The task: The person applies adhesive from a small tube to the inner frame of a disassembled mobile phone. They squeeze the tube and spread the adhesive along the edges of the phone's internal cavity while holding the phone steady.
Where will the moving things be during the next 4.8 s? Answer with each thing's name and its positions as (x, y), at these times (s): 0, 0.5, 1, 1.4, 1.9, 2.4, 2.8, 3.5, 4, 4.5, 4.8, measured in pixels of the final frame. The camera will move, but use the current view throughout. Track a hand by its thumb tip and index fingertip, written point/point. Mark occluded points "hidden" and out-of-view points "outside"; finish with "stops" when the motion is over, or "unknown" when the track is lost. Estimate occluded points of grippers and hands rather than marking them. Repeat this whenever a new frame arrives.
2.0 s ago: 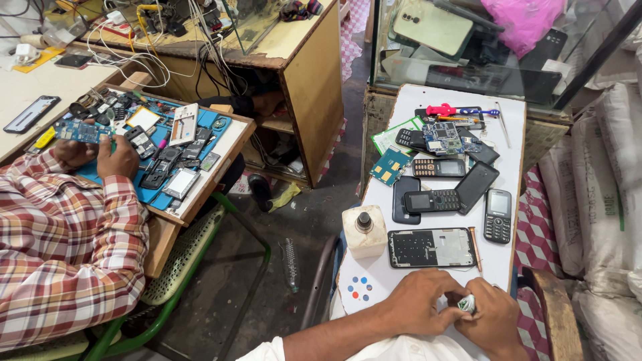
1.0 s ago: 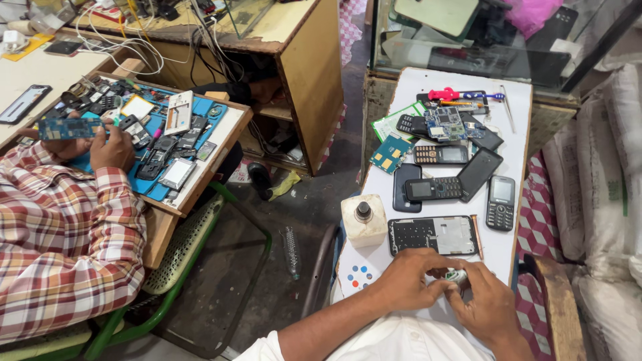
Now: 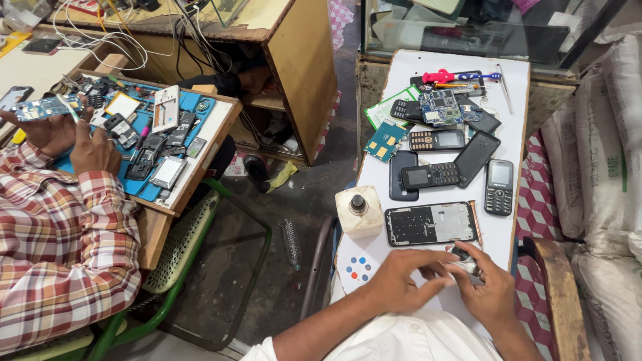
small white adhesive tube: (463, 263) (464, 259) (455, 267) (450, 277) (448, 276) (464, 272) (467, 269) (484, 258) (481, 255) (481, 251) (483, 250)
black and silver smartphone frame: (429, 224) (429, 224) (429, 224) (429, 224) (429, 224) (429, 224) (429, 224) (428, 229) (433, 242) (434, 248) (436, 253)
thin copper-coloured screwdriver: (476, 222) (476, 222) (476, 222) (476, 222) (476, 222) (476, 222) (476, 222) (476, 222) (476, 222) (467, 219) (463, 217)
left hand: (446, 282)/(454, 256) (427, 261)/(429, 226) (432, 255)/(437, 229) (450, 270)/(446, 255) (448, 264)/(445, 256) (454, 256)/(455, 252) (455, 258)/(451, 254) (428, 255)/(430, 222) (431, 268)/(429, 230) (434, 279)/(430, 237) (434, 275)/(431, 237)
right hand: (448, 266)/(458, 240) (448, 267)/(465, 241) (442, 275)/(456, 252) (436, 288)/(446, 258) (435, 287)/(447, 262) (463, 286)/(463, 252) (476, 279)/(459, 252) (487, 263)/(473, 244) (477, 257)/(468, 243) stops

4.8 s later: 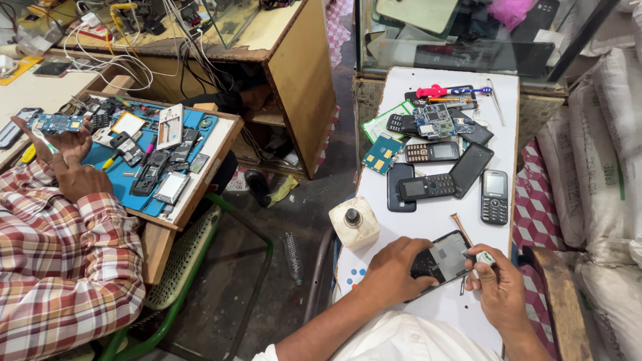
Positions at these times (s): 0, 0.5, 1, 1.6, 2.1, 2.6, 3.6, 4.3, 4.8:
small white adhesive tube: (483, 261) (486, 264) (481, 268) (489, 260) (502, 268) (470, 230) (478, 257) (468, 239) (466, 235)
black and silver smartphone frame: (434, 264) (434, 270) (437, 275) (426, 254) (419, 235) (420, 247) (421, 253) (430, 262) (432, 264)
thin copper-coloured screwdriver: (460, 228) (440, 227) (442, 269) (445, 320) stops
left hand: (434, 286)/(430, 248) (425, 270)/(428, 248) (432, 279)/(439, 258) (410, 245)/(414, 237) (411, 234)/(422, 219) (400, 234)/(430, 228) (395, 230)/(433, 241) (418, 244)/(443, 246) (424, 244)/(449, 251)
right hand: (478, 262)/(470, 252) (483, 267)/(474, 255) (481, 275)/(467, 262) (493, 265)/(480, 253) (516, 273)/(487, 261) (471, 230)/(458, 224) (478, 266)/(471, 244) (459, 244)/(462, 229) (456, 239)/(464, 223)

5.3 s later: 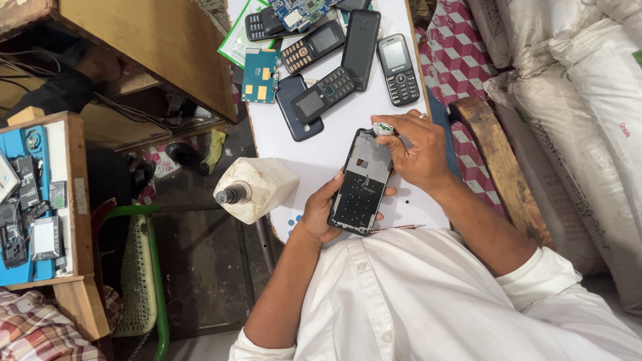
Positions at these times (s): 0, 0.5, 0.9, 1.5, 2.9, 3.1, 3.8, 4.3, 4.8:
small white adhesive tube: (382, 129) (381, 129) (380, 127) (366, 149) (390, 148) (398, 149) (391, 147) stops
left hand: (340, 172)/(375, 165) (341, 172)/(375, 164) (339, 173)/(375, 170) (341, 173)/(377, 172) (313, 172)/(373, 161) (310, 173)/(372, 160) (314, 166)/(374, 162) (315, 161)/(373, 160) (312, 168)/(375, 159)
right hand: (374, 137)/(375, 117) (373, 137)/(374, 118) (376, 136)/(374, 118) (358, 154)/(355, 136) (382, 157)/(375, 136) (389, 159)/(380, 139) (386, 156)/(379, 144) (385, 152)/(378, 135) (387, 158)/(376, 138)

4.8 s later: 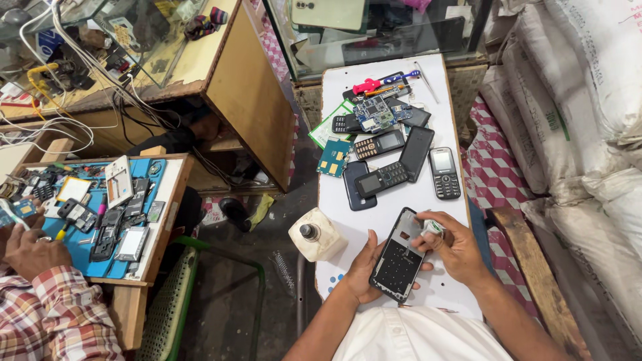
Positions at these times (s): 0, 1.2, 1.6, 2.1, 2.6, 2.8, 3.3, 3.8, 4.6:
small white adhesive tube: (431, 229) (428, 229) (422, 230) (424, 232) (424, 228) (423, 233) (418, 234) (419, 226) (425, 222)
left hand: (366, 228)/(416, 234) (365, 231)/(414, 233) (363, 231)/(412, 232) (364, 232)/(412, 235) (364, 232)/(413, 236) (365, 229)/(412, 236) (361, 231)/(408, 238) (367, 230)/(414, 241) (389, 240)/(417, 245)
right hand: (427, 235)/(419, 218) (426, 232)/(416, 222) (420, 237)/(413, 214) (421, 237)/(414, 222) (422, 236)/(417, 213) (420, 237)/(413, 221) (423, 240)/(408, 225) (420, 228)/(410, 218) (422, 223)/(415, 212)

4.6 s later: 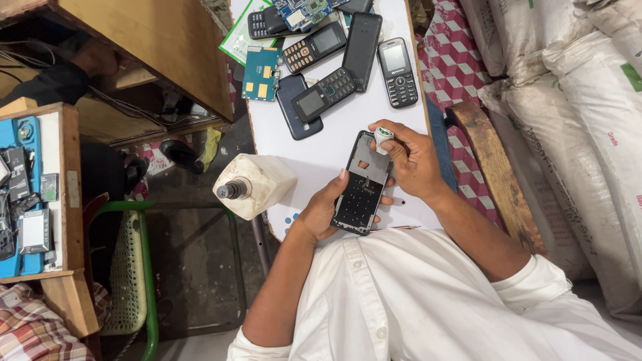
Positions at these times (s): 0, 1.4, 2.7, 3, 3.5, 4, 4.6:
small white adhesive tube: (383, 137) (406, 126) (404, 131) (401, 132) (401, 129) (405, 131) (413, 131)
left hand: (343, 168)/(378, 165) (334, 169)/(378, 159) (333, 173)/(378, 162) (331, 171)/(379, 161) (317, 172)/(376, 159) stops
right hand: (380, 140)/(371, 128) (412, 127)/(400, 110) (408, 130)/(402, 122) (402, 132)/(399, 120) (397, 134)/(406, 115) (393, 139)/(402, 121) (419, 126)/(400, 119)

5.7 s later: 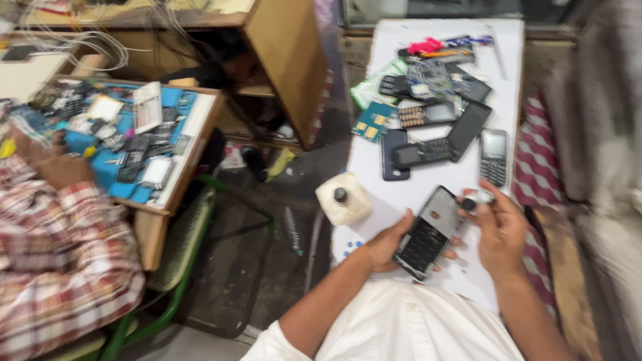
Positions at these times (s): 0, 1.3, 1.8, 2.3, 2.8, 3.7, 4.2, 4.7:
small white adhesive tube: (476, 200) (475, 199) (483, 203) (473, 204) (452, 219) (446, 222) (484, 211) (498, 201)
left hand: (407, 206)/(451, 222) (408, 204)/(449, 221) (403, 201)/(447, 216) (395, 194)/(443, 209) (400, 203)/(441, 225) (399, 206)/(436, 230) (401, 203)/(450, 223) (410, 214)/(443, 209)
right hand: (477, 205)/(477, 184) (476, 200)/(487, 197) (489, 205)/(490, 200) (471, 204)/(476, 200) (452, 220)/(460, 210) (445, 220)/(452, 209) (479, 209)/(491, 199) (491, 202)/(502, 190)

